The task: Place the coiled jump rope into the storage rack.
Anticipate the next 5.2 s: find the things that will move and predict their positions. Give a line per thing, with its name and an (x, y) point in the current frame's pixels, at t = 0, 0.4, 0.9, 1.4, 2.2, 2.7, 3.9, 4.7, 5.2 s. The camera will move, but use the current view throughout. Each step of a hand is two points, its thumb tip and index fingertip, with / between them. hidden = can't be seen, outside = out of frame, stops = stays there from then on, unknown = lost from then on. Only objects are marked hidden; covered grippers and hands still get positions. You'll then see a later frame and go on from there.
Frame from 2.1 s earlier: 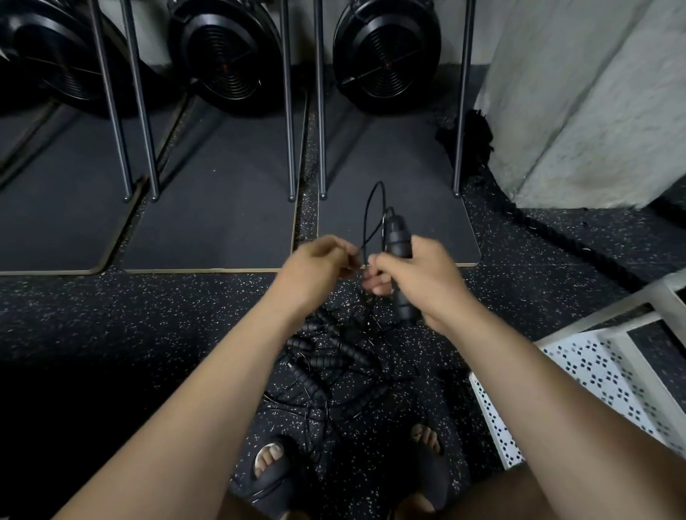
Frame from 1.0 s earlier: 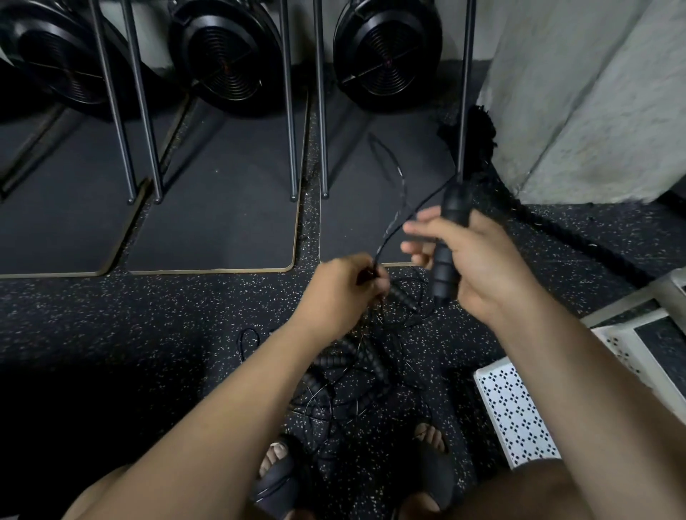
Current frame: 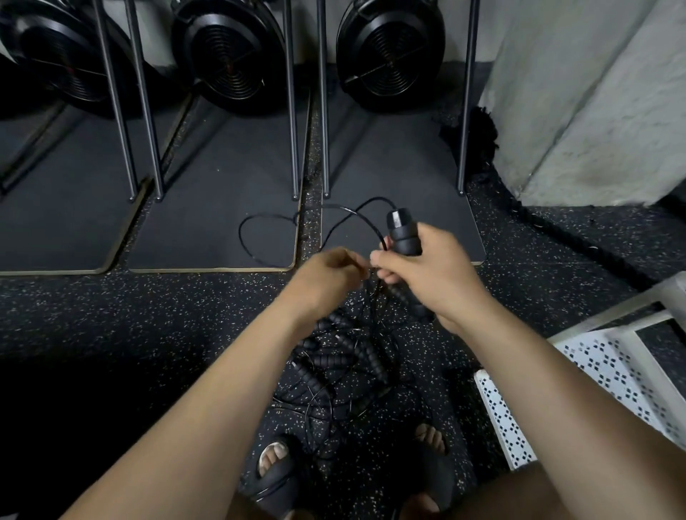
black jump rope with foam handles: (401, 249) (438, 233) (442, 254) (389, 271) (426, 246) (459, 224) (390, 263) (465, 221) (410, 263)
left hand: (355, 270)/(367, 268) (391, 305)/(397, 305) (386, 277)/(388, 292) (332, 203)/(346, 214) (399, 312)/(404, 306) (389, 307)/(398, 317) (354, 219)/(358, 222) (392, 311)/(396, 316) (377, 248)/(372, 262)
right hand: (376, 258)/(387, 250) (403, 213)/(418, 207) (406, 241)/(415, 229) (371, 295)/(373, 281) (394, 224)/(395, 216) (434, 188)/(438, 181) (369, 283)/(378, 271) (434, 190)/(450, 181) (392, 279)/(388, 258)

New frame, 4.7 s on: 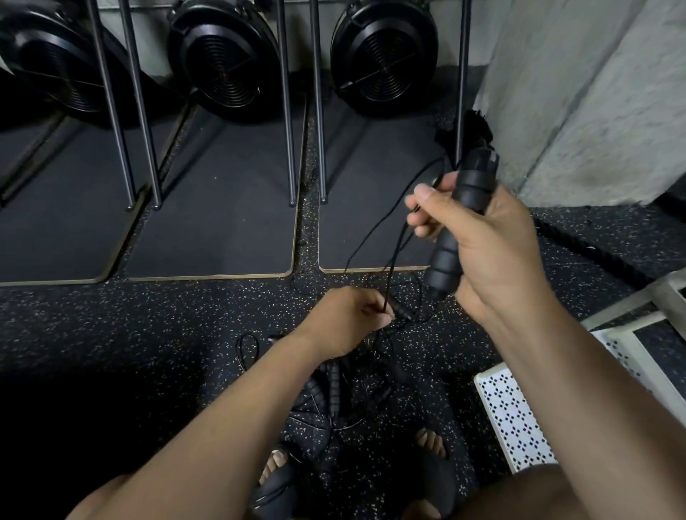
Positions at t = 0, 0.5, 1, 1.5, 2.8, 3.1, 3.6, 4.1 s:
black jump rope with foam handles: (456, 225) (403, 268) (379, 282) (405, 266) (386, 268) (383, 258) (372, 241) (337, 276)
left hand: (386, 316)/(390, 320) (369, 253)/(364, 268) (325, 210)/(332, 219) (364, 299)/(381, 286) (381, 244)/(368, 236) (373, 241)/(369, 230) (355, 219)/(351, 219) (268, 174)/(323, 209)
right hand: (422, 195)/(438, 186) (385, 283)/(380, 263) (363, 306)/(369, 292) (373, 260)/(382, 246) (399, 227)/(400, 225) (397, 217)/(393, 211) (339, 273)/(363, 213) (340, 338)/(331, 286)

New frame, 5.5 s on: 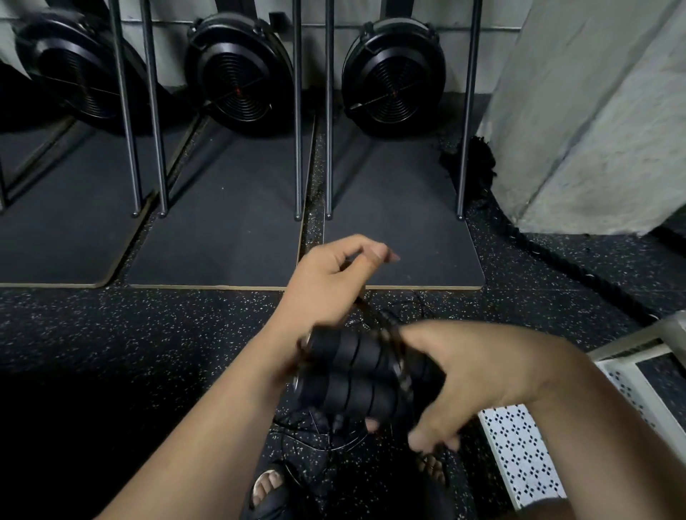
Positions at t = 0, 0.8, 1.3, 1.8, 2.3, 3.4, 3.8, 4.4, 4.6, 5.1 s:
black jump rope with foam handles: (364, 373) (387, 341) (397, 260) (409, 302) (362, 374) (364, 394) (404, 248) (400, 313) (364, 386) (383, 269)
left hand: (378, 248)/(391, 261) (392, 266)/(386, 250) (348, 263)/(365, 289) (394, 264)/(391, 252) (403, 274)/(414, 294) (406, 301)/(402, 298) (380, 261)/(381, 295) (391, 288)/(390, 260) (400, 293)/(398, 274) (357, 297)/(354, 314)
right hand: (412, 438)/(376, 399) (413, 391)/(395, 348) (399, 329)/(377, 280) (409, 341)/(411, 306) (406, 425)/(362, 371) (409, 435)/(378, 388) (408, 308)/(396, 276) (389, 349)/(412, 314) (390, 428)/(381, 376) (411, 315)/(384, 282)

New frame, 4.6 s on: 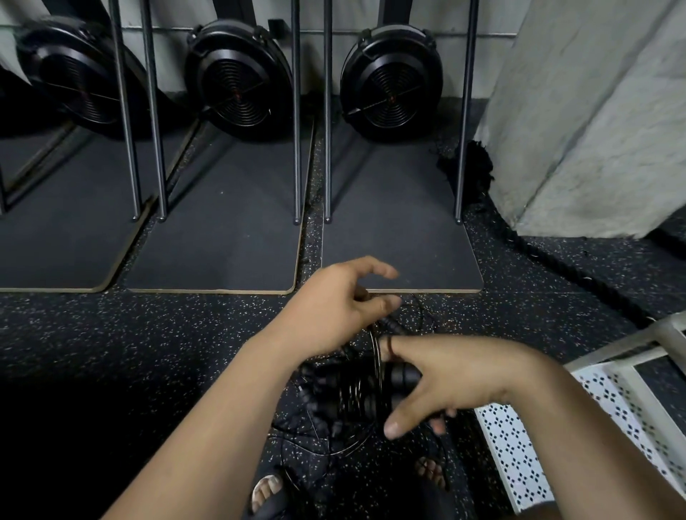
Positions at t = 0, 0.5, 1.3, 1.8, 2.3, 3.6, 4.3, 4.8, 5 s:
black jump rope with foam handles: (362, 390) (381, 273) (387, 347) (349, 342) (385, 234) (427, 236) (421, 225) (391, 240) (375, 242)
left hand: (398, 296)/(396, 278) (356, 300)/(352, 318) (400, 351)/(412, 298) (387, 279)/(392, 280) (385, 263)/(397, 285) (389, 284)/(387, 289) (390, 294)/(401, 281) (357, 278)/(354, 244) (336, 266)/(332, 240)
right hand: (389, 432)/(379, 380) (409, 319)/(382, 286) (390, 381)/(394, 357) (397, 359)/(356, 332) (412, 258)/(381, 258) (419, 267)/(421, 241) (401, 257)/(430, 237) (380, 278)/(405, 251) (369, 291)/(387, 266)

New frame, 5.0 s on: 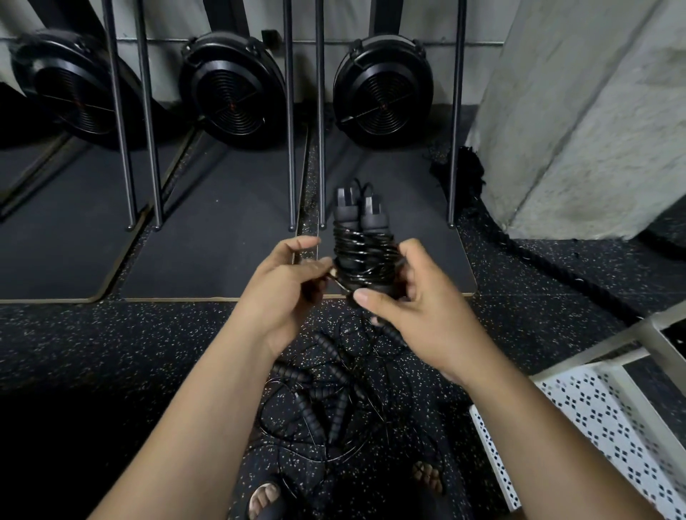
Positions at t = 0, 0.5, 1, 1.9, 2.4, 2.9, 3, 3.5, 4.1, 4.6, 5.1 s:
black jump rope with foam handles: (364, 249) (363, 253) (349, 276) (344, 290) (338, 285) (371, 289) (384, 283) outside hidden hidden outside
left hand: (328, 273)/(324, 247) (336, 222)/(354, 247) (318, 210)/(336, 244) (326, 222)/(330, 249) (311, 212)/(324, 248) (335, 224)/(330, 233) (345, 230)/(346, 230) outside unknown
right hand: (359, 297)/(376, 272) (370, 283)/(369, 282) (354, 303)/(351, 279) (360, 315)/(349, 295) (359, 304)/(332, 299) (366, 299)/(363, 290) (385, 290)/(380, 287) outside unknown

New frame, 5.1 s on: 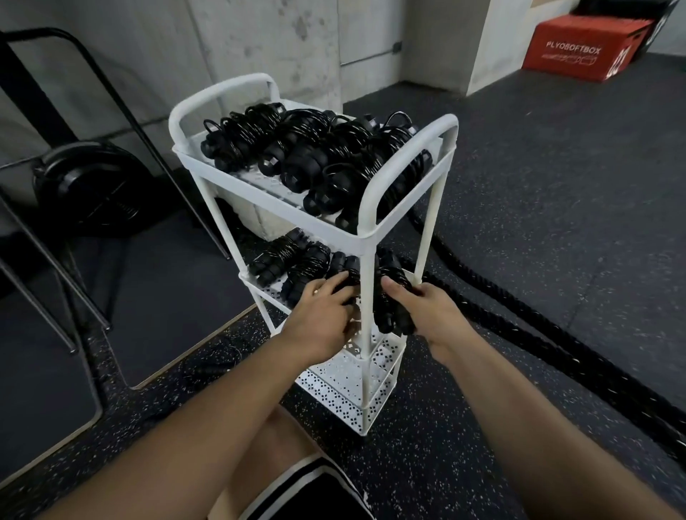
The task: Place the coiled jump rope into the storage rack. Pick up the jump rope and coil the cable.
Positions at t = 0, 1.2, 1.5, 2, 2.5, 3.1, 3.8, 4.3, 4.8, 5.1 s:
black jump rope with foam handles: (392, 295) (376, 303) (376, 303) (376, 303) hidden hidden hidden hidden hidden hidden
black jump rope with foam handles: hidden hidden hidden hidden (171, 371) (207, 371) (189, 385) (143, 378) (33, 359) outside
left hand: (353, 322)/(356, 319) (344, 315)/(334, 318) (272, 332)/(272, 329) (148, 390)/(150, 388) (164, 424)/(167, 421) (196, 414)/(198, 406) (173, 399)/(171, 375) (141, 394)/(143, 386) (83, 399)/(94, 375) (58, 387)/(119, 393)
right hand: (383, 277)/(388, 291) (398, 285)/(404, 291) (403, 278)/(407, 299) (193, 335)/(189, 342) (204, 384)/(203, 387) (218, 375)/(220, 365) (199, 395)/(206, 389) (134, 375)/(147, 374) (14, 360)/(33, 372) outside

